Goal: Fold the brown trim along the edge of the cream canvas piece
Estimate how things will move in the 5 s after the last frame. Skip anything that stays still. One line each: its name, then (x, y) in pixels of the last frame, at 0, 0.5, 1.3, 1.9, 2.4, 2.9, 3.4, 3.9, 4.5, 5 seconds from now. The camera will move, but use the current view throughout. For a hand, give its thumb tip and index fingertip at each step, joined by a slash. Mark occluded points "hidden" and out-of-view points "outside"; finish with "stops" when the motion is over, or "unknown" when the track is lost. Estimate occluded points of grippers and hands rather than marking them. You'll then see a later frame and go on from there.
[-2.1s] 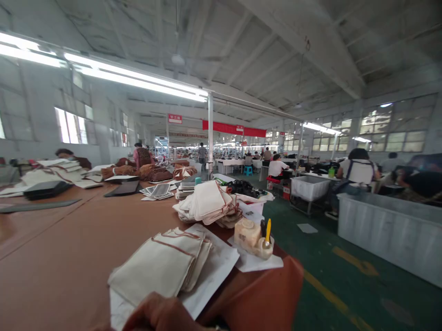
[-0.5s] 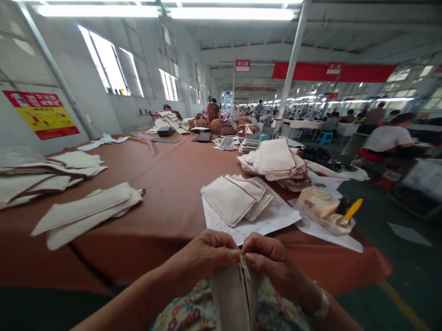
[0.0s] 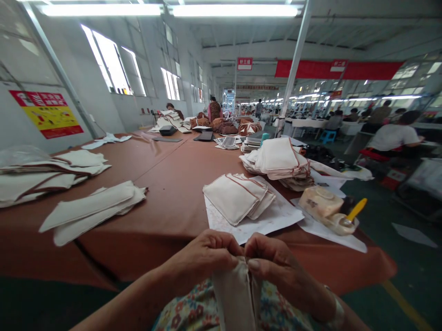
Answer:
cream canvas pouch with brown trim: (237, 297) (237, 308) (240, 312) (240, 316) (242, 319) (244, 318) (246, 312) (250, 318) stops
left hand: (237, 265)/(241, 267) (248, 278)/(240, 278) (251, 275)/(242, 277) (251, 279)/(243, 279) (244, 276)/(249, 288) (248, 270)/(249, 285) (239, 254)/(243, 282) (243, 283)/(245, 285) (242, 290)/(243, 285) (244, 281)/(244, 283)
right hand: (249, 262)/(253, 268) (250, 266)/(249, 269) (261, 275)/(254, 271) (251, 273)/(254, 281) (254, 276)/(257, 285) (259, 272)/(255, 257) (249, 275)/(257, 287) (254, 272)/(261, 284) (254, 276)/(258, 286) (252, 270)/(258, 282)

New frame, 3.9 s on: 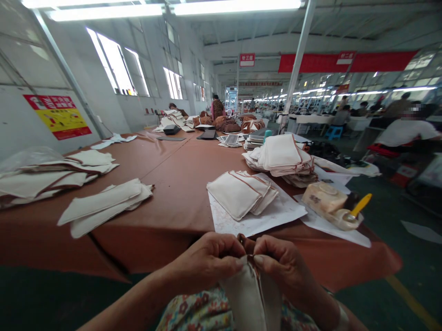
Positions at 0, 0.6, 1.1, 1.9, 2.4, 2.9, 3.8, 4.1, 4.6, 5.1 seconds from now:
cream canvas pouch with brown trim: (251, 297) (250, 300) (249, 299) (249, 303) (246, 309) (252, 307) (247, 307) (245, 309) (239, 309) (241, 311)
left hand: (245, 267)/(247, 269) (244, 273)/(245, 269) (246, 265)/(245, 268) (246, 269)/(244, 280) (254, 264)/(245, 281) (252, 282)/(247, 290) (252, 277)/(238, 282) (254, 277)/(238, 282) (239, 281)/(233, 284) (238, 280)/(233, 285)
right hand: (255, 258)/(262, 269) (255, 261)/(259, 270) (253, 256)/(259, 267) (253, 262)/(249, 267) (263, 278)/(255, 286) (268, 264)/(262, 280) (265, 276)/(262, 282) (262, 276)/(259, 288) (265, 277)/(260, 282) (253, 287)/(260, 282)

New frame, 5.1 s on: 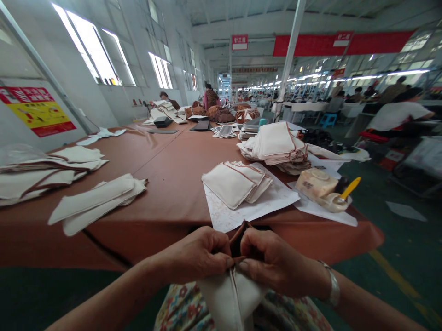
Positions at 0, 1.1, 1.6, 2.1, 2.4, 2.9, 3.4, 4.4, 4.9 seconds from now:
cream canvas pouch with brown trim: (232, 293) (242, 305) (237, 301) (239, 304) (243, 301) (239, 295) (238, 250) (223, 244) (242, 229)
left hand: (230, 265)/(225, 270) (225, 276)/(220, 288) (231, 272)/(226, 280) (234, 269)/(223, 279) (240, 268)/(228, 273) (242, 255)/(228, 275) (235, 245)/(222, 251) (222, 231)/(216, 240) (213, 232)/(208, 236)
right hand: (244, 271)/(250, 266) (247, 260)/(246, 280) (250, 265)/(257, 277) (242, 263)/(256, 274) (243, 256)/(249, 269) (241, 254)/(249, 265) (239, 233)/(238, 239) (219, 223)/(229, 229) (259, 193)/(263, 205)

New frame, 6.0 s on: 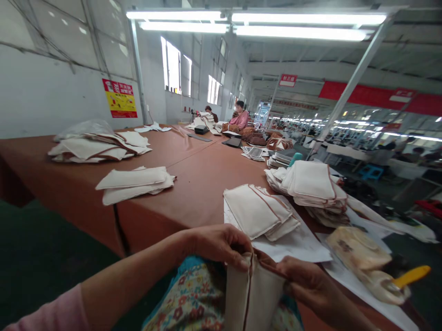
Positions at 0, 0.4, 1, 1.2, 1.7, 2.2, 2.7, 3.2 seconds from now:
cream canvas pouch with brown trim: (253, 293) (244, 299) (263, 285) (264, 284) (267, 288) (265, 290) (267, 306) (271, 320)
left hand: (252, 273)/(251, 268) (265, 287)/(259, 279) (260, 263)/(262, 266) (260, 261)/(262, 266) (265, 260)/(264, 265) (267, 261)/(266, 267) (282, 275)/(269, 287) (282, 294)/(267, 301)
right hand: (288, 284)/(278, 283) (267, 274)/(266, 278) (270, 254)/(270, 270) (273, 253)/(272, 268) (267, 258)/(270, 265) (272, 265)/(269, 268) (281, 299)/(268, 286) (282, 277)/(285, 305)

